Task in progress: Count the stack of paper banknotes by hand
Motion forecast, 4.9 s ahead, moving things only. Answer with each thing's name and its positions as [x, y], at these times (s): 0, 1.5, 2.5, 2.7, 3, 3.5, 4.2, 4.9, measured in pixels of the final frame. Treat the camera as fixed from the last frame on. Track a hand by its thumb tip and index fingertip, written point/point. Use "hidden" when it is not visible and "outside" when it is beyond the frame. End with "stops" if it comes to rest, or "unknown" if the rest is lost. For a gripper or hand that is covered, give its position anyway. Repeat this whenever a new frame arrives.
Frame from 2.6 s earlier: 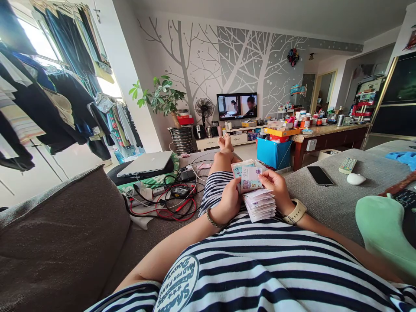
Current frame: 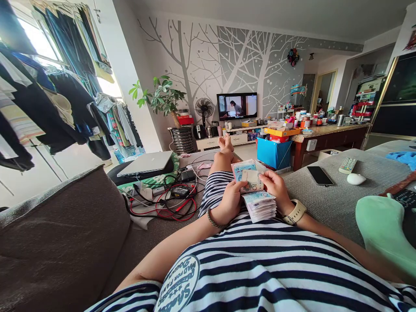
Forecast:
right hand: [258, 174]/[261, 181] [260, 172]/[264, 181] [263, 171]/[266, 182] [265, 171]/[264, 183] [260, 172]/[264, 179] stops

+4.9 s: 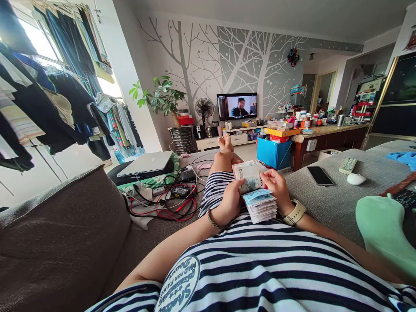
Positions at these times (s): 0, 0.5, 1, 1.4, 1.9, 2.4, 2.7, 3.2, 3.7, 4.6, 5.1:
stack of paper banknotes: [254, 192] [255, 192] [255, 192] [256, 191] [257, 190] [257, 190] [257, 190] [259, 189] [260, 188] stops
left hand: [246, 180]/[249, 177] [250, 183]/[250, 178] [242, 177]/[246, 175] [242, 176]/[247, 173] [245, 176]/[248, 175] [251, 180]/[251, 177] [246, 176]/[250, 175] [246, 175]/[251, 174] [248, 174]/[252, 174] [251, 174]/[253, 173] [248, 171]/[252, 170]
right hand: [260, 173]/[263, 180] [257, 175]/[261, 182] [260, 176]/[263, 183] [260, 175]/[264, 182] [262, 172]/[265, 182] [262, 172]/[265, 179] [264, 171]/[266, 181] stops

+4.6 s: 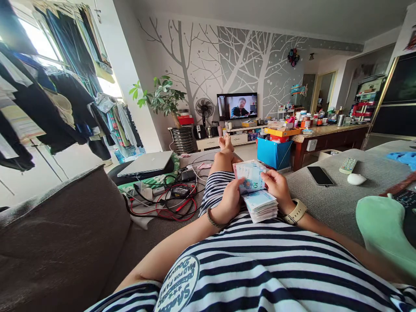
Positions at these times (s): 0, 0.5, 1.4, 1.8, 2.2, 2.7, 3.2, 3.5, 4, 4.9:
stack of paper banknotes: [255, 192] [255, 191] [257, 189] [258, 189] [259, 188] [260, 186] stops
left hand: [246, 179]/[248, 178] [242, 176]/[247, 175] [247, 178]/[251, 177] [252, 180]/[252, 177] [247, 174]/[251, 173] [247, 173]/[251, 171] [250, 173]/[254, 171] [250, 173]/[255, 171] [254, 175]/[254, 173] [250, 173]/[254, 170]
right hand: [260, 172]/[264, 182] [260, 173]/[263, 180] [263, 171]/[265, 180] [262, 170]/[265, 177] [265, 169]/[267, 178] stops

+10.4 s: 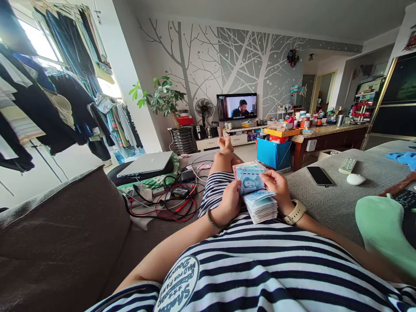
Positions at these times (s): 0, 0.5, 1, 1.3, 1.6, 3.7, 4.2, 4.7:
stack of paper banknotes: [255, 192] [255, 192] [255, 193] [254, 193] [253, 194] [247, 198] [246, 200] [245, 202]
right hand: [259, 174]/[262, 180] [262, 173]/[263, 181] [257, 175]/[261, 184] [256, 175]/[260, 184] [255, 177]/[260, 184] [251, 181]/[255, 189] [249, 184]/[252, 191] [246, 185]/[252, 193]

